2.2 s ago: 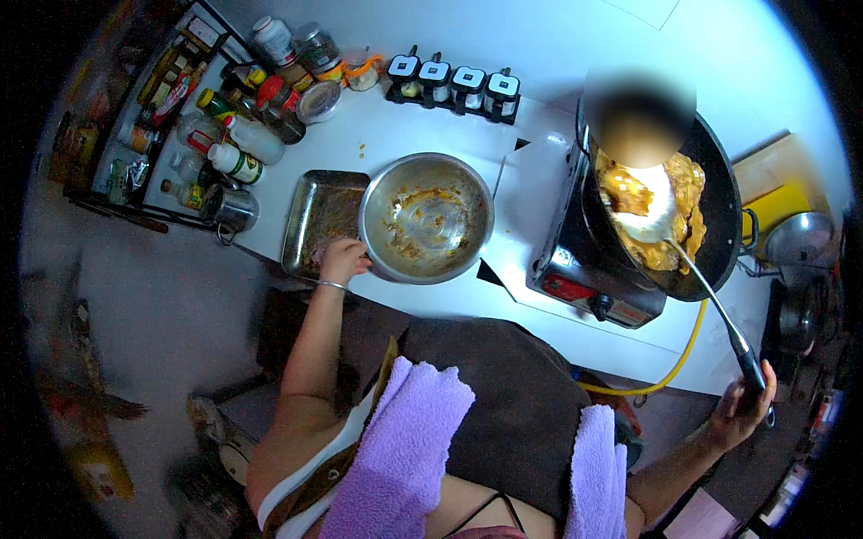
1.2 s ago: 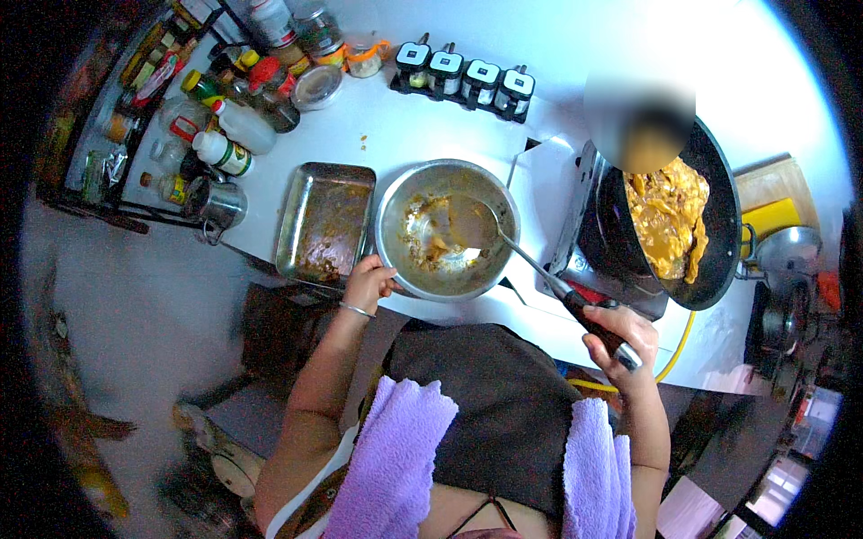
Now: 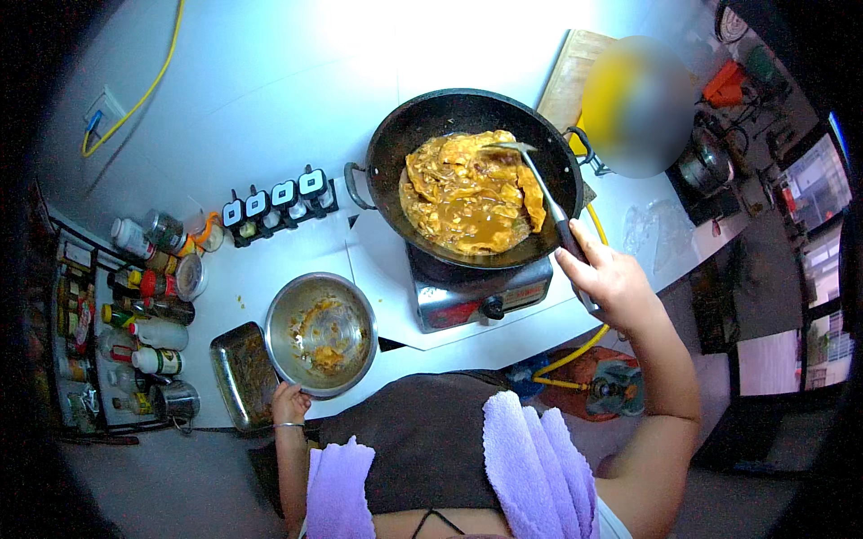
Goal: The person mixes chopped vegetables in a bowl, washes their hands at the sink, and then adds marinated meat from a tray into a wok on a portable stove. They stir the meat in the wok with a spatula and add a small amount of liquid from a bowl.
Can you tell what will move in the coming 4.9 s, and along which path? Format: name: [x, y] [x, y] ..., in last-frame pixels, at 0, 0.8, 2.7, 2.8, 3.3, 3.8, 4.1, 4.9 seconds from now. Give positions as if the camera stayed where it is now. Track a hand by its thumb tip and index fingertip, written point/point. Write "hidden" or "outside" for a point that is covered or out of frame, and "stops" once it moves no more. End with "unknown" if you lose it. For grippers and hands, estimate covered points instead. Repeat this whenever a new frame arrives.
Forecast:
metal spatula with black handle: [546, 195] [526, 210] [575, 130] [577, 108] [510, 152] [472, 116] [476, 176] [528, 201]
left hand: [296, 384]/[295, 381] [296, 382]/[295, 381] [300, 265]/[292, 251] [328, 231]/[320, 214] [358, 192]/[346, 185] [359, 188]/[341, 170] [359, 190]/[346, 193] [357, 185]/[350, 187]
right hand: [583, 278]/[561, 254] [567, 292]/[551, 274] [641, 155]/[641, 145] [644, 139]/[639, 125] [573, 174]/[566, 161] [543, 130]/[529, 112] [537, 188]/[539, 175] [636, 222]/[583, 201]

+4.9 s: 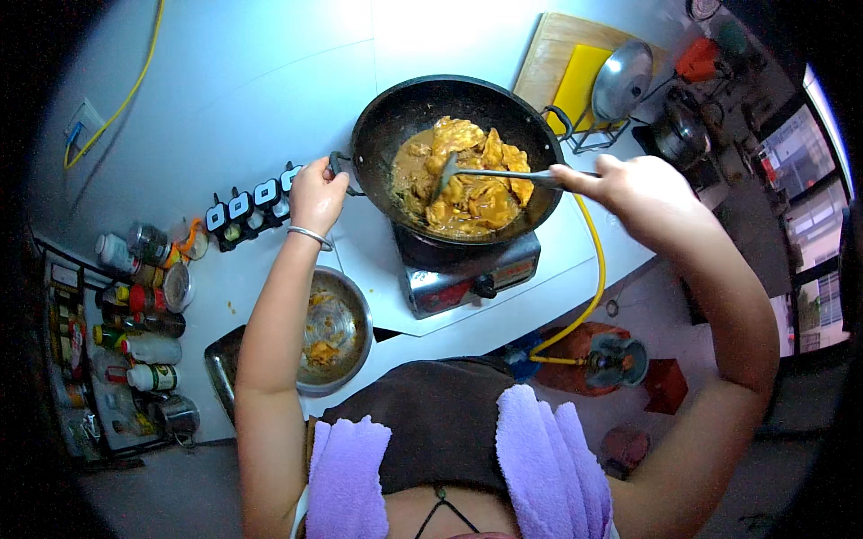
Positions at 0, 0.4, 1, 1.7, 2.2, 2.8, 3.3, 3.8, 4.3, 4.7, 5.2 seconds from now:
metal spatula with black handle: [512, 175] [594, 203] [512, 186] [569, 188] [557, 194] [513, 155] [521, 168] [511, 171] [512, 158] [492, 160] [498, 194]
heap of marinated meat slices: [472, 175] [461, 174] [441, 160] [451, 170] [454, 175] [452, 172] [456, 174] [455, 177] [455, 179] [460, 180] [469, 177]
left hand: [340, 176]/[332, 179] [342, 174]/[334, 177] [342, 178]/[337, 179] [339, 168]/[322, 149] [339, 173]/[319, 157] [332, 190]/[313, 175] [321, 225]/[303, 206] [315, 263]/[304, 241] [316, 297]/[306, 280] [319, 316]/[310, 301] [332, 336]/[321, 322]
right hand: [618, 187]/[566, 171] [694, 236]/[657, 203] [586, 231]/[552, 200] [656, 249]/[623, 196] [632, 259]/[602, 215] [580, 216]/[557, 171] [592, 229]/[561, 190] [579, 236]/[553, 195] [579, 216]/[554, 175] [583, 199]/[536, 170] [598, 221]/[550, 202]

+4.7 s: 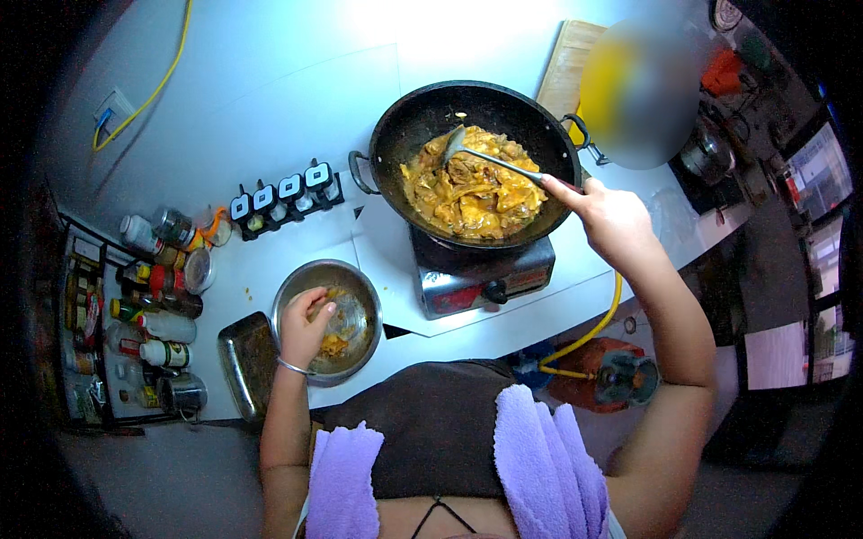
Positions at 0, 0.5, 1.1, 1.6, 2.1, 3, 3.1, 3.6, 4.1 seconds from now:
metal spatula with black handle: [506, 164] [508, 198] [616, 215] [612, 192] [578, 167] [568, 155] [570, 158] [545, 146] [533, 152]
heap of marinated meat slices: [475, 183] [482, 181] [493, 182] [495, 181] [485, 181] [473, 180] stops
left hand: [331, 307]/[323, 291] [341, 327]/[333, 312] [353, 350]/[343, 337] [374, 370]/[361, 360] [370, 371]/[356, 359] [336, 375]/[330, 367] [329, 376]/[324, 365] [326, 367]/[322, 358] [327, 366]/[321, 357]
right hand: [595, 207]/[549, 176] [608, 230]/[559, 209] [700, 256]/[673, 218] [687, 231]/[667, 193] [639, 222]/[622, 186] [611, 208]/[608, 182] [614, 211]/[609, 192] [586, 210]/[589, 175] [578, 208]/[577, 170]

